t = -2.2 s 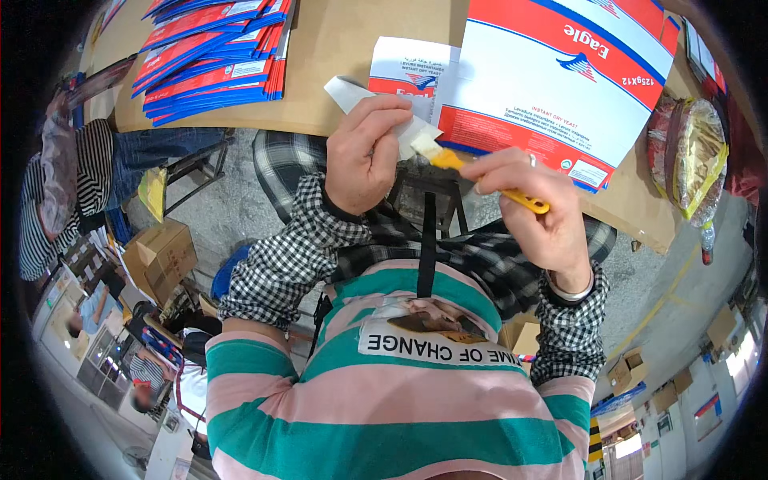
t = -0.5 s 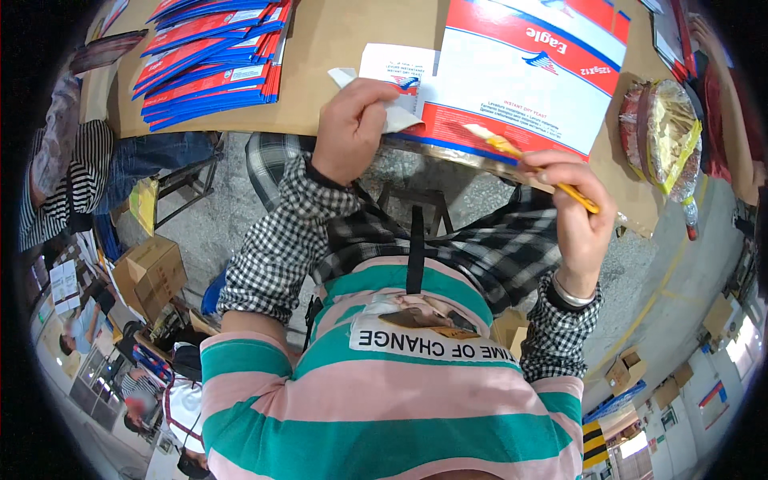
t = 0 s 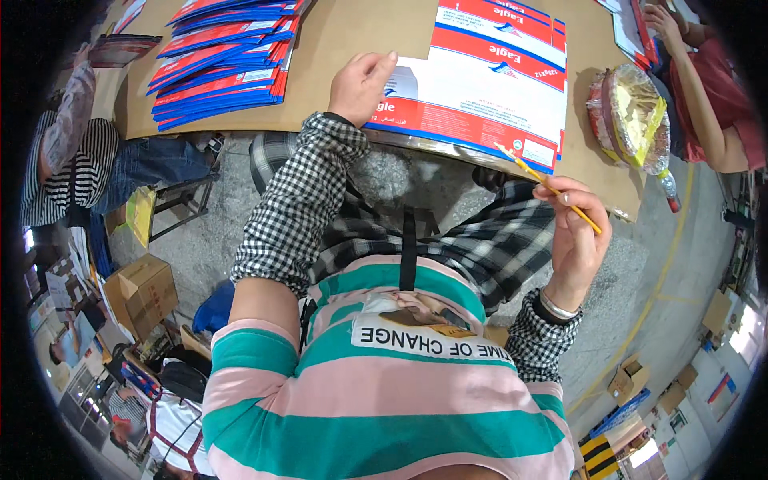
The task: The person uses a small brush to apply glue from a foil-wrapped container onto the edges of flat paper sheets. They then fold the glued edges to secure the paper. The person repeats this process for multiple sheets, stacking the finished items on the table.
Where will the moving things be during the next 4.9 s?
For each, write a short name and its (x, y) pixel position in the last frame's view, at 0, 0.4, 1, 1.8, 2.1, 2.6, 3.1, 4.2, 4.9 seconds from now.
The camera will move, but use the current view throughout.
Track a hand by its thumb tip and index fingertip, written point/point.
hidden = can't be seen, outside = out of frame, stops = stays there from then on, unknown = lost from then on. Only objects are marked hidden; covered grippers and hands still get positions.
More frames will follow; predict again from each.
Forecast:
yellow glue brush: (548, 186) (558, 210) (606, 208) (603, 111) (604, 91) (624, 61) (648, 49) (651, 53) (624, 54)
red, white and blue Eagle carton: (490, 86) (489, 83) (484, 81) (456, 64) (456, 54) (440, 47) (406, 46) (425, 55) (414, 68)
left hand: (394, 61)/(388, 67) (401, 65)/(381, 56) (366, 133)/(362, 100) (323, 119)/(325, 111) (315, 116)/(320, 107) (284, 103)/(293, 96) (273, 94)/(282, 86) (333, 98)/(309, 78) (322, 96)/(305, 73)
right hand: (573, 208)/(563, 195) (580, 235)/(572, 221) (630, 234)/(621, 214) (571, 116)/(582, 92) (566, 98)/(580, 72) (570, 52)/(591, 41) (580, 42)/(609, 26) (596, 73)/(612, 31) (568, 87)/(578, 57)

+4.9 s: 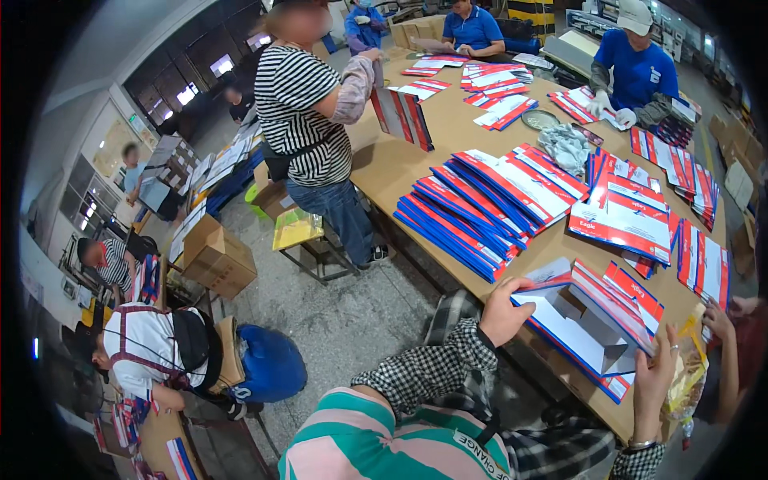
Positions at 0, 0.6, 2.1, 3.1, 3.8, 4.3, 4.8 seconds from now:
yellow glue brush: (684, 332) (686, 321) hidden hidden (649, 379) (631, 357) (627, 348)
red, white and blue Eagle carton: (582, 318) (592, 290) (640, 291) (612, 346) (599, 390) (595, 406) (591, 403)
left hand: (531, 304)/(530, 285) (559, 274)/(520, 222) (607, 331)/(615, 330) (572, 298)/(574, 277) (560, 329)/(564, 308) (568, 326)/(576, 307) (571, 331)/(574, 303)
right hand: (647, 353)/(660, 335) (655, 340)/(656, 331) (636, 353)/(653, 343) unknown

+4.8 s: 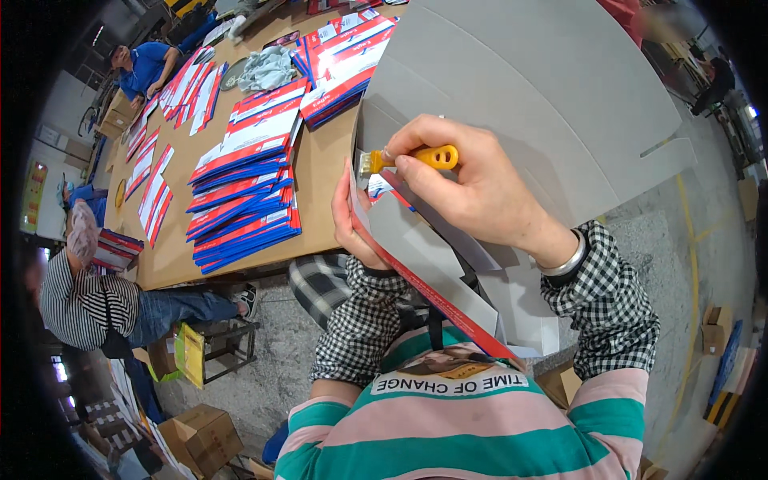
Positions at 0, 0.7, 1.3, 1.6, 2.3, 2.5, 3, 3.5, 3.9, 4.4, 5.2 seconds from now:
yellow glue brush: (408, 158) (382, 157) (423, 120) (513, 131) (467, 142) (460, 142) (566, 139) (697, 143) (656, 140) (575, 145) (576, 156)
red, white and blue Eagle carton: (480, 216) (465, 221) (464, 211) (480, 208) (498, 226) (499, 230) (475, 188) (362, 168) (401, 176) (402, 179) (412, 164)
left hand: (376, 195)/(354, 173) (348, 188)/(338, 159) (360, 185)/(355, 162) (397, 188)/(381, 163) (405, 199)/(386, 177) (415, 195)/(393, 162) (396, 205)/(386, 184) (400, 197)/(412, 189) (446, 228)/(457, 226) (337, 256)/(323, 215) (338, 227)/(333, 217)
right hand: (406, 164)/(401, 157) (370, 164)/(374, 154) (431, 115)/(418, 103) (554, 98)/(532, 100) (479, 127)/(467, 113) (457, 137)/(450, 122) (605, 123)/(593, 95) (746, 194)/(733, 147) (707, 160)/(682, 125) (627, 136)/(604, 118) (622, 147)/(601, 128)

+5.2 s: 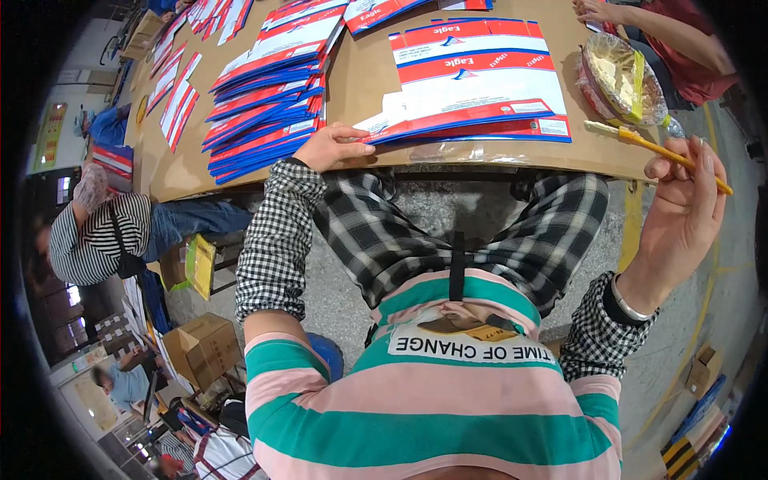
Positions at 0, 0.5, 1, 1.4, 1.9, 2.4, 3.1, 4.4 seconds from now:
yellow glue brush: (660, 150) (717, 168) (714, 145) (700, 135) (696, 136) (695, 124) (667, 95) (684, 157)
red, white and blue Eagle carton: (462, 96) (402, 66) (378, 106) (424, 169) (449, 178) (427, 119) (280, 49) (282, 43)
left hand: (369, 150)/(366, 139) (288, 134)/(277, 111) (250, 139)/(242, 115) (297, 150)/(299, 135) (365, 160)/(368, 151) (416, 198)/(420, 178) (282, 52)/(283, 59) (448, 133)/(419, 96)
right hand: (709, 166)/(693, 134) (748, 216)/(743, 180) (748, 170)/(736, 141) (742, 155)/(730, 135) (732, 155)/(719, 131) (732, 145)/(715, 122) (719, 110)/(703, 95) (719, 172)/(708, 152)

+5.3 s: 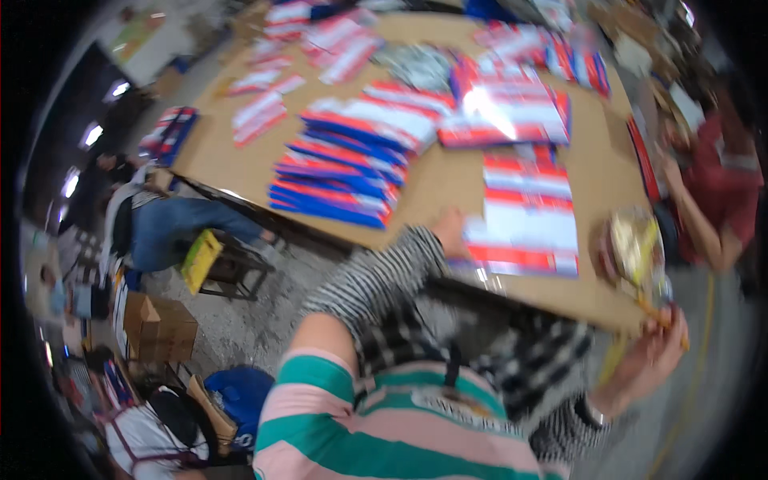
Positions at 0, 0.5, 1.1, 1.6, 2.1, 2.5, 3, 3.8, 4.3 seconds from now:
yellow glue brush: (654, 313) (652, 312) (646, 304) (645, 295) (640, 291) (639, 293) (643, 291) (681, 262) (627, 227)
left hand: (471, 257)/(468, 215) (464, 240)/(464, 217) (467, 228)/(472, 218) (469, 229)/(474, 218) (469, 229)/(473, 219) (470, 229)/(474, 217) (471, 228)/(474, 217) (455, 225)/(458, 216) (454, 227)/(457, 216)
right hand: (679, 324)/(677, 312) (680, 327)/(676, 314) (673, 310)/(669, 302) (671, 300)/(666, 293) (665, 295)/(660, 287) (664, 296)/(659, 290) (670, 298)/(664, 291) (700, 266)/(693, 261) (629, 215)/(630, 218)

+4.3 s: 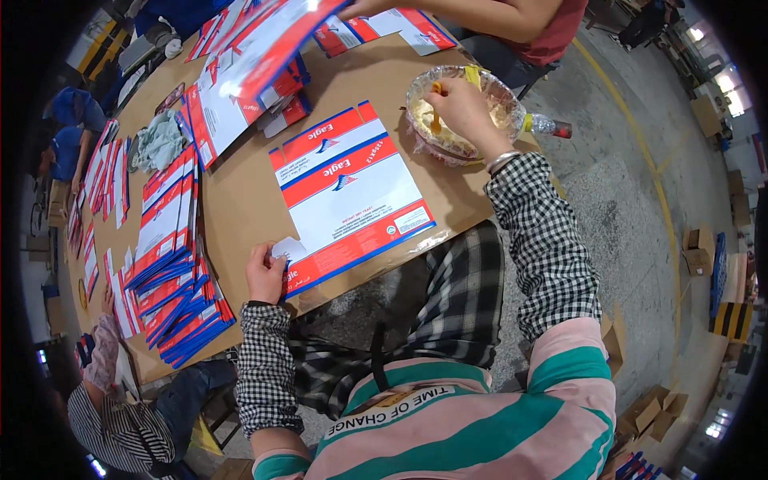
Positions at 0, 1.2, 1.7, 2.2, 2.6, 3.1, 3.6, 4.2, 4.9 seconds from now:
yellow glue brush: (437, 106) (462, 85) (335, 184) (314, 178) (306, 181) (307, 186) (307, 188) (308, 191) (299, 184)
red, white and blue Eagle carton: (348, 204) (345, 201) (323, 178) (314, 159) (311, 158) (311, 163) stops
left hand: (282, 259)/(276, 248) (281, 255)/(276, 246) (276, 234)/(279, 244) (266, 240)/(266, 239) (264, 241)/(262, 237) stops
right hand: (428, 93)/(434, 93) (486, 54)/(477, 63) (351, 153)/(346, 163) (327, 146)/(323, 156) (317, 150)/(313, 160) (319, 157)/(313, 166) (321, 161)/(312, 167) (321, 160)/(312, 167) (306, 159)/(304, 165)

